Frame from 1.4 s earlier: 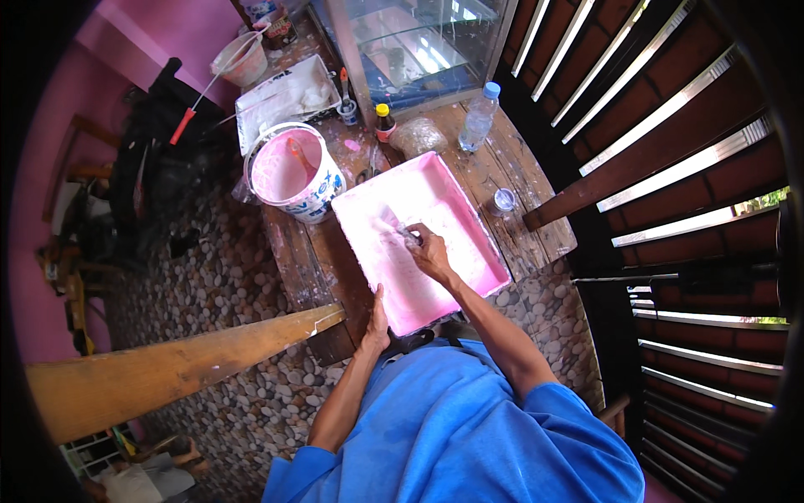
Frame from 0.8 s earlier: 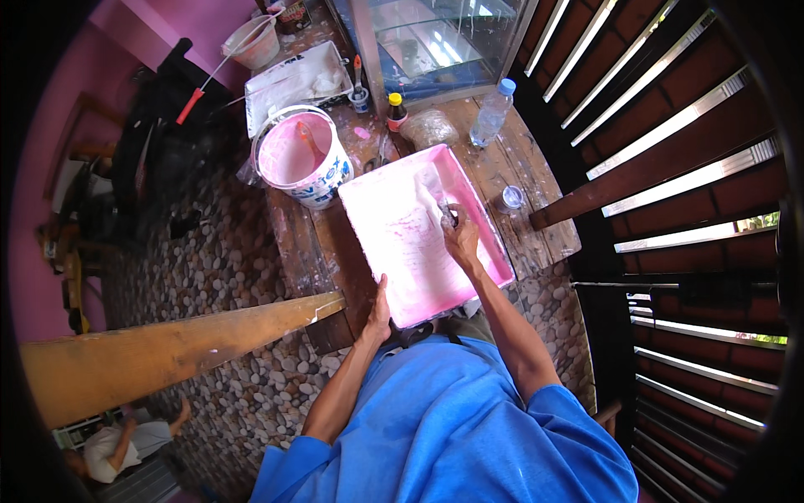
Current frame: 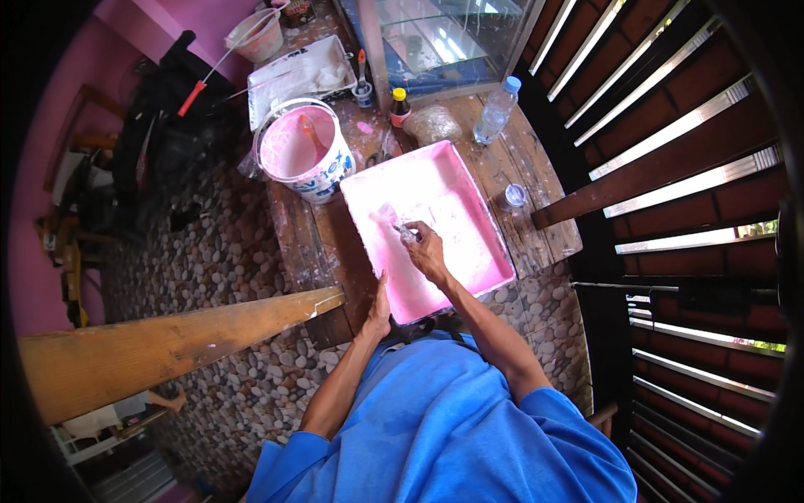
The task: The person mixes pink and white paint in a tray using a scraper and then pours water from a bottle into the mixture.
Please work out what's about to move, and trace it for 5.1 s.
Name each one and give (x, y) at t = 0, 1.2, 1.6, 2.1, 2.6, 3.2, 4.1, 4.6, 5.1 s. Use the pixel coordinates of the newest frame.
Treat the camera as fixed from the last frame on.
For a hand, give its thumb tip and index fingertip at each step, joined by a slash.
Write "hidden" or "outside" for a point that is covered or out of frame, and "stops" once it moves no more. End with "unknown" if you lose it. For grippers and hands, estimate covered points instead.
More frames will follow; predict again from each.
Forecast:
metal paint scraper: (398, 226) (444, 204) (437, 208) (405, 224) (393, 225) (393, 215) (451, 205) (423, 213) (438, 206)
right hand: (403, 239)/(407, 226) (452, 214)/(458, 203) (442, 222)/(448, 212) (409, 231)/(412, 219) (399, 237)/(401, 225) (401, 235)/(401, 225) (449, 219)/(455, 207) (430, 227)/(435, 216) (439, 227)/(445, 215)

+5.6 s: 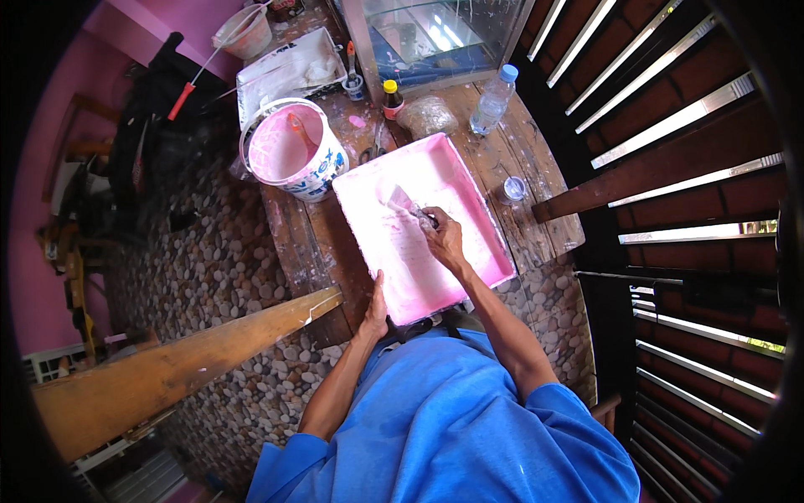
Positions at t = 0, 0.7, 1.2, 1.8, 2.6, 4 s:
metal paint scraper: (415, 209) (442, 192) (433, 207) (398, 217) (404, 209) (461, 185)
right hand: (423, 220)/(426, 208) (454, 207)/(456, 195) (437, 218)/(442, 210) (409, 227)/(412, 217) (417, 229)/(416, 215) (464, 202)/(470, 188)

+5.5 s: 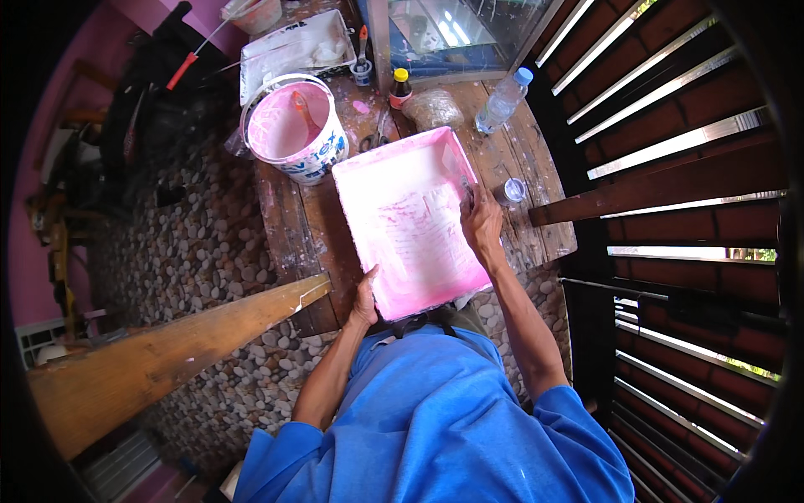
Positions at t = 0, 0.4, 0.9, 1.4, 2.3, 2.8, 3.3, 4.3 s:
metal paint scraper: (462, 184) (428, 202) (437, 192) (439, 170) (427, 210) (397, 207) (376, 206) (446, 188)
right hand: (467, 199)/(471, 185) (439, 212)/(439, 207) (446, 210)/(447, 202) (443, 190)/(443, 178) (432, 221)/(435, 220) (406, 219)/(410, 213) (388, 220)/(390, 210) (455, 206)/(457, 199)

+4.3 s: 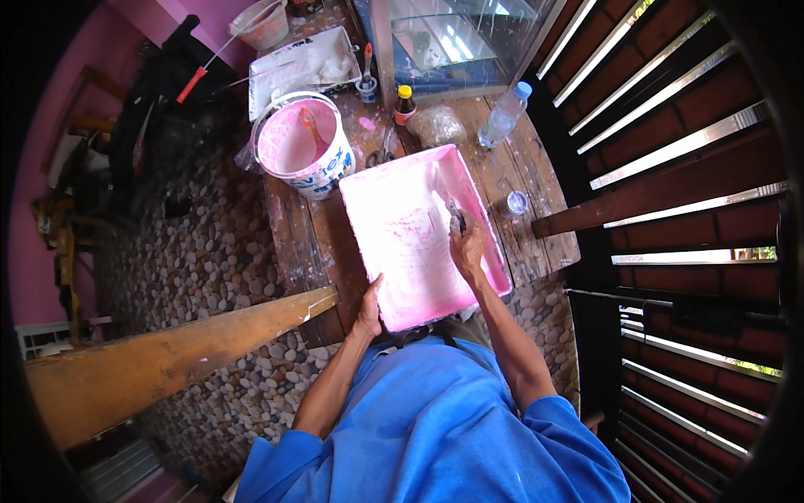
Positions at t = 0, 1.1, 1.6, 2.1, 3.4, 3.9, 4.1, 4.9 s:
metal paint scraper: (450, 202) (429, 217) (405, 217) (387, 216) (463, 203) (417, 222) (404, 216) (391, 215)
right hand: (458, 220)/(460, 212) (436, 228)/(434, 226) (412, 230)/(413, 222) (403, 233)/(402, 224) (471, 221)/(473, 210) (429, 231)/(430, 228) (416, 233)/(417, 227) (401, 235)/(399, 225)

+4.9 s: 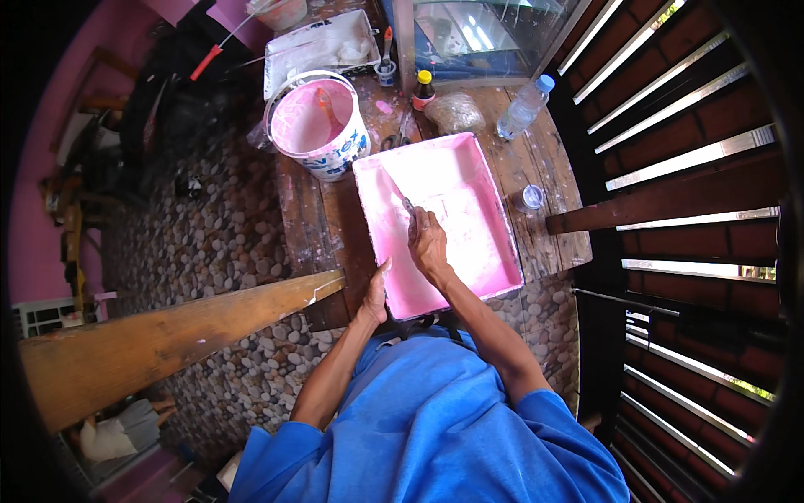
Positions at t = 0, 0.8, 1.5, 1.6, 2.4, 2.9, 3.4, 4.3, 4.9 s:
metal paint scraper: (404, 200) (471, 201) (477, 196) (474, 199) (437, 201) (474, 194) (457, 196) (474, 161) (419, 188)
right hand: (413, 221)/(412, 211) (475, 217)/(478, 208) (483, 213)/(486, 202) (478, 217)/(481, 208) (447, 218)/(450, 210) (475, 209)/(478, 203) (470, 205)/(468, 201) (469, 164)/(474, 161) (432, 207)/(431, 194)

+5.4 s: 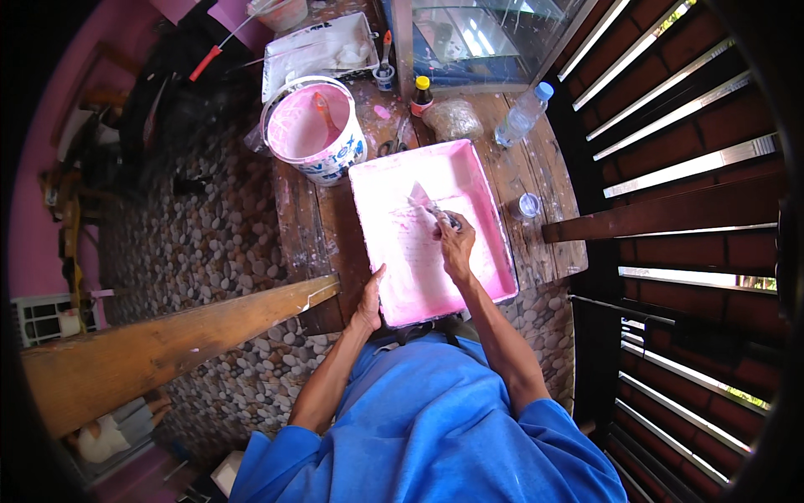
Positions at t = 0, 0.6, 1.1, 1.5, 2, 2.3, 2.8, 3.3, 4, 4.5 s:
metal paint scraper: (432, 209) (405, 204) (386, 210) (455, 200) (472, 211) (475, 216) (484, 203) (470, 207) (469, 203) (425, 215)
right hand: (440, 216)/(441, 214) (413, 219)/(418, 209) (399, 227)/(400, 215) (460, 223)/(466, 215) (477, 224)/(479, 220) (479, 235)/(485, 228) (488, 226)/(493, 215) (480, 223)/(484, 213) (475, 221)/(477, 212) (437, 224)/(441, 217)

